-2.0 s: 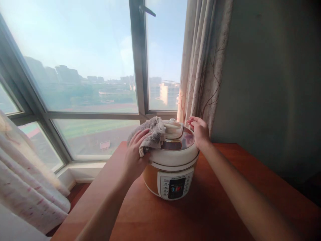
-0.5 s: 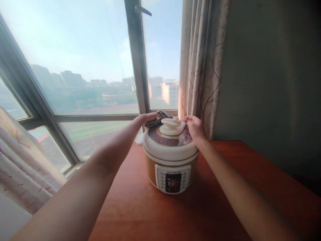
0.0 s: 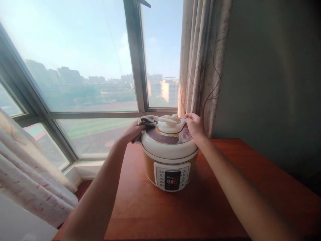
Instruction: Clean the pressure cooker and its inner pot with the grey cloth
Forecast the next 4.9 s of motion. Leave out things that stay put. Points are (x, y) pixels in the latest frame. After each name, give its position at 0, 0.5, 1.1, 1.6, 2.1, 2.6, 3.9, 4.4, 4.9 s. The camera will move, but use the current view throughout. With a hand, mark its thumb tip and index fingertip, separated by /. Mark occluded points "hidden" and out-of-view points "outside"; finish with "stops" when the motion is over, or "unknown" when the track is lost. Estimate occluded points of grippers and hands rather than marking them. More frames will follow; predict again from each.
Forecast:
grey cloth: (145, 125) (138, 143) (141, 138) (133, 139) (153, 144) (181, 147) (195, 154) (203, 138) (205, 137)
left hand: (147, 126)/(150, 123) (146, 164)/(143, 143) (146, 135)/(149, 125) (133, 136)/(137, 134) (178, 168)/(177, 142) (212, 172)/(219, 152) unknown

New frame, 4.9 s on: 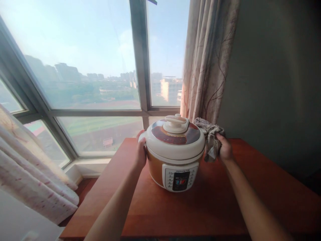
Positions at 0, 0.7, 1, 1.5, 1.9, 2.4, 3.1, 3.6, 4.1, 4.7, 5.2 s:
grey cloth: (211, 136) (205, 136) (208, 136) (208, 137) (209, 151) (205, 161) (202, 145) (202, 145) (201, 145) (202, 143) (198, 157)
white and gold pressure cooker: (175, 153) (175, 153) (176, 152) (176, 153) (176, 154) (174, 154) (174, 148) stops
right hand: (216, 133)/(213, 134) (204, 133)/(204, 127) (201, 124)/(200, 126) (202, 124)/(198, 127) (212, 142)/(204, 139) (202, 161)/(201, 154) (204, 129)/(192, 132) unknown

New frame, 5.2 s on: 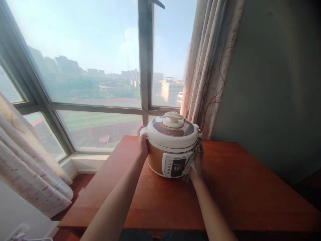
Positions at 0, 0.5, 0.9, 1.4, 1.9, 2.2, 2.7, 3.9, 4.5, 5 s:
grey cloth: (195, 157) (194, 163) (196, 160) (192, 130) (200, 144) (194, 157) (193, 133) hidden hidden hidden
right hand: (199, 150)/(199, 141) (193, 162)/(194, 155) (197, 159)/(193, 157) (193, 140)/(193, 127) (196, 153)/(197, 144) (189, 161)/(198, 151) (191, 139)/(190, 127) unknown

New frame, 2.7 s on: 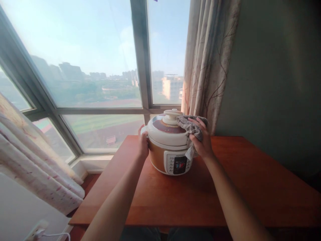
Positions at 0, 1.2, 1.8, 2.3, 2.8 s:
grey cloth: (192, 129) hidden hidden hidden (169, 158)

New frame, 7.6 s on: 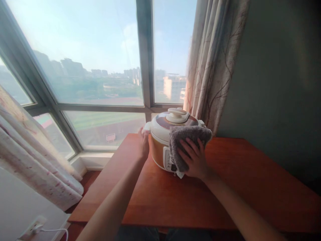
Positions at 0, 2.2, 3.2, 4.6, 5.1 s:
grey cloth: (187, 144) (157, 150) (159, 136) hidden (165, 149)
left hand: (147, 131)/(145, 128) (167, 162)/(160, 146) (176, 149)/(170, 132) unknown
right hand: (180, 165)/(174, 152) (172, 114)/(174, 109) (174, 113)/(175, 108) stops

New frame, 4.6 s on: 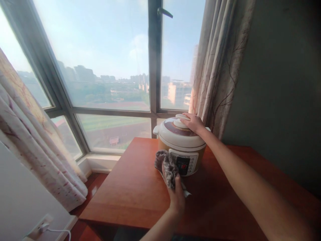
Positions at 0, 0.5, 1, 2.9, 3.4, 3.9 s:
grey cloth: hidden (172, 154) hidden (157, 143) (154, 154) hidden

